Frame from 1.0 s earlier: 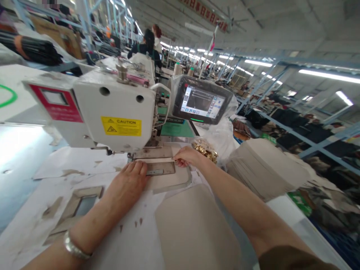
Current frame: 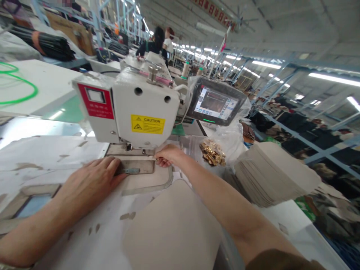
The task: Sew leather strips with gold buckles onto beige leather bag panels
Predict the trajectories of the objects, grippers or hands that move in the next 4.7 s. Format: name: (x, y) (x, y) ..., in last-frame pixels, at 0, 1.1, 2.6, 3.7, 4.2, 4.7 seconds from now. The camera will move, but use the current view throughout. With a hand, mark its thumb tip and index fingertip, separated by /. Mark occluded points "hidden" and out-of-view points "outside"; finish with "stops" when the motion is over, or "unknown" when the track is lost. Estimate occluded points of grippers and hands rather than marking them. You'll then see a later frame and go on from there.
beige leather bag panel: (143, 175) (171, 170) (215, 163) hidden hidden hidden
beige leather bag panel: (173, 229) (173, 229) (173, 229) (207, 236) (180, 171) (174, 171)
leather strip with gold buckle: (136, 157) (165, 155) (227, 167) hidden hidden hidden
left hand: (124, 173)/(116, 171) (148, 175)/(152, 167) (188, 201)/(187, 191) (188, 200)/(190, 202) (168, 208)/(167, 187) (168, 208)/(163, 187)
right hand: (154, 159)/(157, 160) (181, 156)/(184, 156) (241, 172)/(245, 168) (230, 217)/(228, 214) (194, 157)/(193, 159) (189, 156)/(188, 158)

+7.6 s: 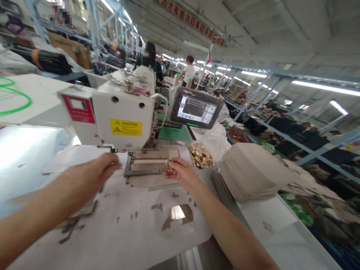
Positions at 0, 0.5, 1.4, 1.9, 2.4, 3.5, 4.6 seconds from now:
beige leather strip: (117, 163) (162, 168) (165, 173) (167, 166) (161, 160) (155, 160) (156, 161)
gold buckle: (168, 166) (166, 169) (169, 174) (171, 167) hidden hidden hidden
left hand: (113, 170)/(123, 167) (153, 173)/(158, 172) (160, 182)/(166, 179) (161, 170)/(162, 172) (161, 177)/(158, 161) (158, 177)/(149, 161) (163, 176)/(167, 164)
right hand: (169, 162)/(171, 163) (168, 173)/(162, 169) (167, 179)/(163, 176) (171, 171)/(165, 170) (166, 157)/(170, 159) (164, 157)/(168, 160) (174, 163)/(183, 165)

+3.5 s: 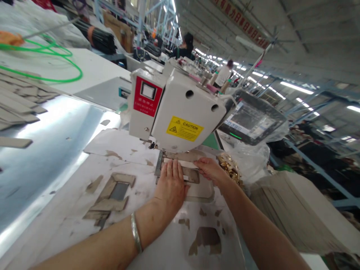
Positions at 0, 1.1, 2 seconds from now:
beige leather strip: (184, 164) (188, 166) (195, 175)
left hand: (186, 183)/(179, 163) (195, 187)/(200, 174) (183, 184)/(193, 174)
right hand: (194, 162)/(197, 167) (211, 176)/(216, 180) (197, 192)/(193, 185)

